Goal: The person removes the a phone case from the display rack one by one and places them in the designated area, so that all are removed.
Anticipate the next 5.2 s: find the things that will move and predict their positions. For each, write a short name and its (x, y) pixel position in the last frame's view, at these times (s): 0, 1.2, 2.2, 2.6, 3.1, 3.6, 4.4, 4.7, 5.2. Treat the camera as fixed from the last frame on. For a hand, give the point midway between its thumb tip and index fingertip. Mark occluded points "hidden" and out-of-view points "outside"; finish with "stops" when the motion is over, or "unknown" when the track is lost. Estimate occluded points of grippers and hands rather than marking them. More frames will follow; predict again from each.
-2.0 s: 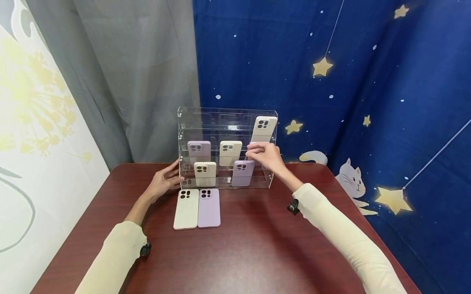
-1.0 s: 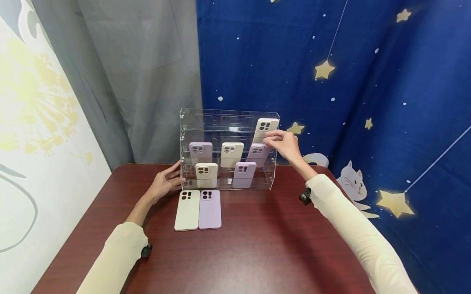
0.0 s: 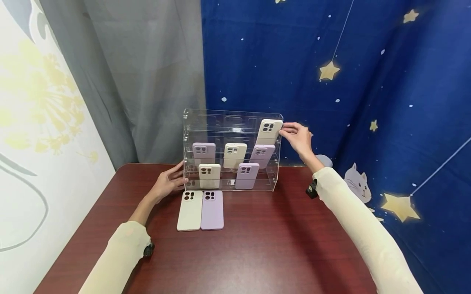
cream phone case: (269, 133) (268, 132) (264, 121) (262, 118) (255, 124) (250, 136) (241, 159) (239, 168) (238, 181)
right hand: (278, 127) (276, 127) (272, 115) (270, 110) (265, 116) (259, 128) (249, 148) (245, 158) (244, 170)

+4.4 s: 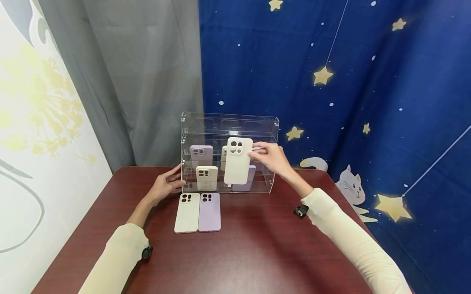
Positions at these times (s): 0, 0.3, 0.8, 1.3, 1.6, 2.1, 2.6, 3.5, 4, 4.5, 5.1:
cream phone case: (238, 161) (236, 170) (235, 182) (232, 188) (230, 192) (233, 197) (234, 202) (232, 206) stops
right hand: (245, 150) (242, 160) (240, 172) (237, 179) (236, 182) (237, 187) (239, 190) (235, 195) (234, 198) stops

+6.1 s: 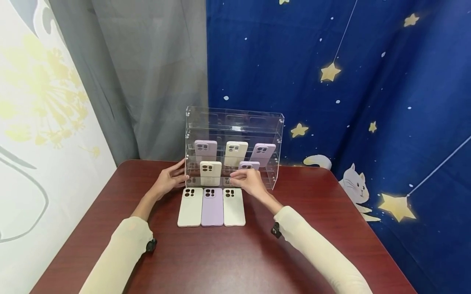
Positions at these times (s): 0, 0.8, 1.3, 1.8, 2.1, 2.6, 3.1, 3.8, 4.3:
right hand: (226, 178) (219, 164) (217, 158) (215, 153) (213, 153) (210, 149) (210, 148) (211, 145) (212, 141)

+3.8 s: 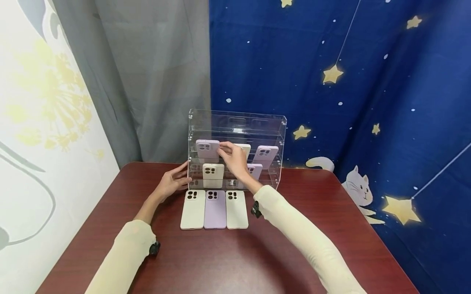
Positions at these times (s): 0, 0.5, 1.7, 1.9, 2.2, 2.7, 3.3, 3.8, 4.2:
lavender phone case: (208, 150) (208, 148) (220, 149) (223, 149) (229, 150) (239, 159) (250, 170) (255, 177) (258, 184)
right hand: (213, 147) (214, 143) (227, 142) (230, 142) (236, 144) (247, 151) (257, 161) (262, 169) (264, 174)

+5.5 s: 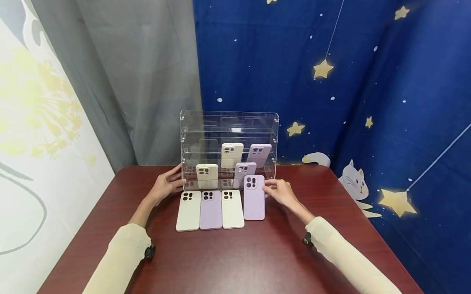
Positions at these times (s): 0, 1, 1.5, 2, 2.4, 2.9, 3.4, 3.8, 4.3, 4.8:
lavender phone case: (254, 198) (252, 205) stops
right hand: (258, 186) (254, 194) (255, 196) (254, 196) (255, 195) (255, 184) (255, 172) (250, 163) (247, 159) (244, 155)

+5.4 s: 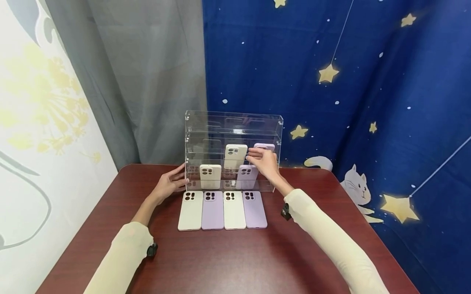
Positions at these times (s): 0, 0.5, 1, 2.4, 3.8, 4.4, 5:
cream phone case: (235, 156) (235, 156) (234, 156) (225, 149) (209, 158) (204, 171) (196, 193)
right hand: (243, 153) (240, 151) (238, 151) (230, 144) (217, 152) (212, 163) (204, 176)

